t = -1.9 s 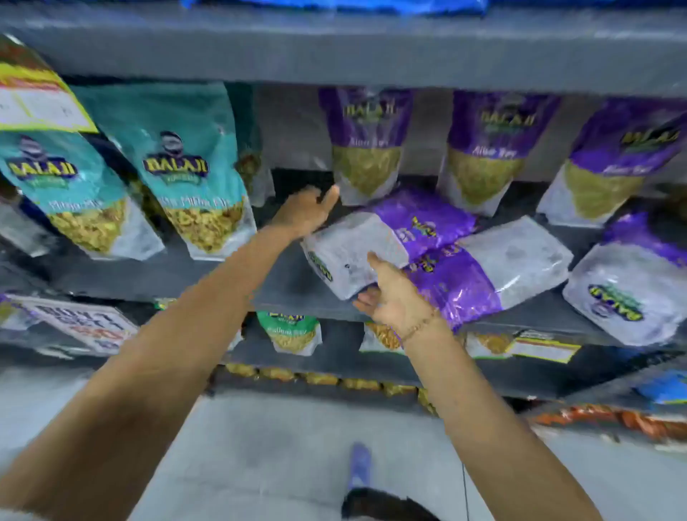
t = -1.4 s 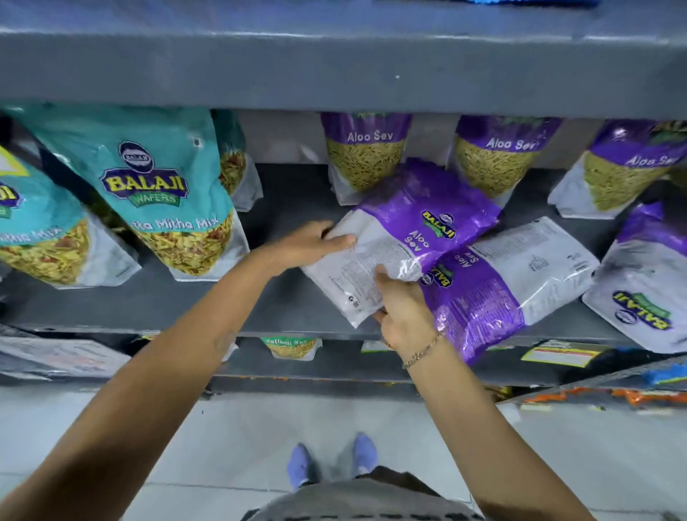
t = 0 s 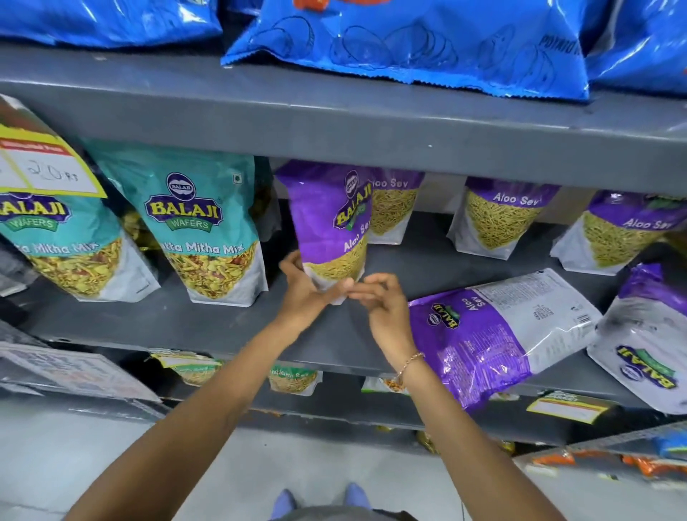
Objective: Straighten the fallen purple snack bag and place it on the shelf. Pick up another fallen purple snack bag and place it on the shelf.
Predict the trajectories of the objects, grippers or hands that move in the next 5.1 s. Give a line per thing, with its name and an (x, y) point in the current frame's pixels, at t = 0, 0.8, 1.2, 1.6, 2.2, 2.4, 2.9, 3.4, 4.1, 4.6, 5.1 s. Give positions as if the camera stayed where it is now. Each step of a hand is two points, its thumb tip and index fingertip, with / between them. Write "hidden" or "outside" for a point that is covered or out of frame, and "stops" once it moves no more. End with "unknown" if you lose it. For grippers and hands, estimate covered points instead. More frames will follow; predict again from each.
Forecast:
purple Balaji Aloo Sev bag: (499, 333) (499, 333) (499, 333) (484, 335) (476, 315) (482, 262) (475, 221) (488, 232) (470, 231) (489, 246) (489, 246)
left hand: (352, 280)/(310, 255) (335, 272)/(302, 236) (325, 285)/(281, 259) (543, 400)/(549, 410) (527, 352)/(542, 364) (508, 312)/(519, 313) (437, 245)/(431, 242) (507, 301)/(455, 278) (459, 295)/(414, 253) (465, 307)/(442, 296) (675, 304)/(621, 327)
right hand: (370, 301)/(363, 285) (344, 282)/(368, 245) (357, 300)/(377, 261) (516, 271)/(512, 273) (522, 272)/(518, 287) (545, 270)/(536, 274) (500, 269)/(501, 256) (498, 322)/(501, 301) (468, 296)/(485, 259) (514, 303)/(529, 273) outside

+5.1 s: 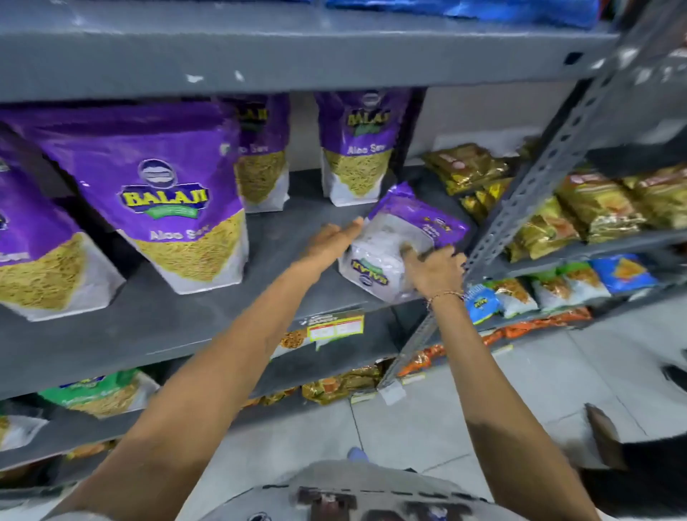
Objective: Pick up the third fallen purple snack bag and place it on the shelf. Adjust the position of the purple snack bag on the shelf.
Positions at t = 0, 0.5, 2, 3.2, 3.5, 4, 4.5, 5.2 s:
purple Balaji Aloo Sev bag: (400, 243) (397, 232) (324, 186) (361, 181) (389, 180) (394, 182) (404, 177) (414, 179)
left hand: (369, 213)/(356, 245) (378, 231)/(359, 244) (339, 241)/(295, 223) (361, 258)/(328, 220) (385, 255)/(354, 222) (391, 254)/(362, 222) (391, 256)/(362, 223) (211, 258)/(186, 260)
right hand: (404, 245)/(446, 253) (393, 242)/(396, 263) (362, 244)/(359, 227) (373, 246)/(388, 216) (409, 226)/(405, 212) (441, 205)/(434, 202) (435, 112)/(419, 97) (289, 228)/(275, 221)

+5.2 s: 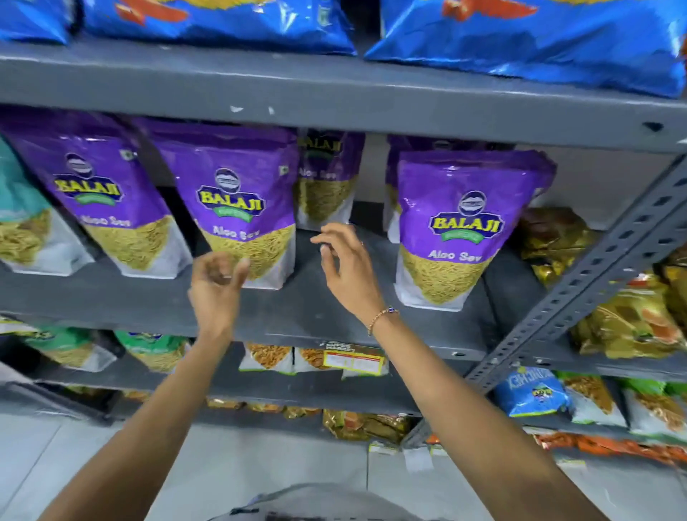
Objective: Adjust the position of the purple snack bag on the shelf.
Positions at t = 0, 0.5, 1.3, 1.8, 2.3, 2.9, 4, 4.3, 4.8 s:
purple Balaji Aloo Sev bag: (99, 199) (99, 199) (99, 199) (99, 199) (99, 199) (99, 199) (176, 197) (176, 199) (149, 199)
purple Balaji Aloo Sev bag: (233, 206) (270, 211) (316, 218) (306, 218) (302, 217) (300, 217) (280, 216) stops
left hand: (252, 258)/(235, 256) (269, 277)/(242, 242) (299, 284)/(279, 254) (298, 283)/(280, 252) (300, 281)/(283, 244) (296, 285)/(280, 248) (169, 266)/(152, 227) (170, 273)/(158, 233) (174, 274)/(159, 237)
right hand: (327, 250)/(317, 240) (284, 269)/(307, 249) (362, 254)/(362, 247) (357, 147)/(361, 144) (320, 148)/(333, 136) (275, 156)/(262, 142) (197, 258)/(215, 235) (222, 225)/(223, 231) (124, 172)/(110, 154)

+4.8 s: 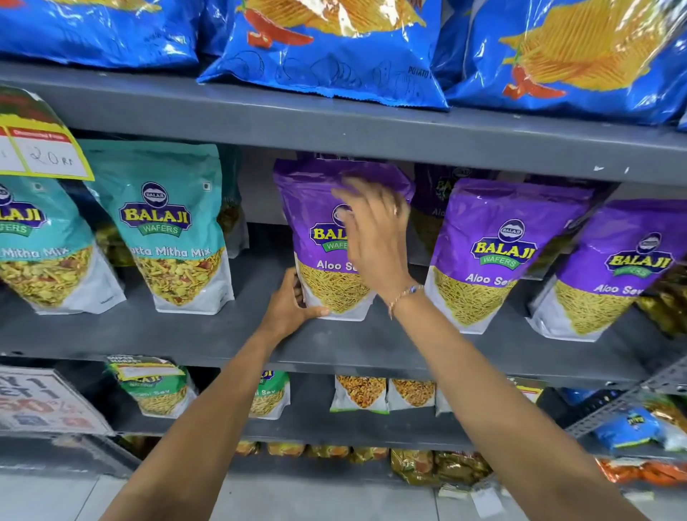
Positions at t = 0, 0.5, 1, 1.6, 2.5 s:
purple Balaji Aloo Sev bag: (496, 256) (496, 256) (495, 255) (481, 254) (469, 254)
left hand: (332, 311)/(310, 274) (331, 310)/(308, 276) (333, 311)/(307, 276) (333, 315)/(307, 279) (459, 309)/(418, 281)
right hand: (349, 214)/(341, 198) (345, 179)/(340, 159) (516, 289)/(522, 286) (462, 303)/(475, 281) (593, 318)/(609, 286)

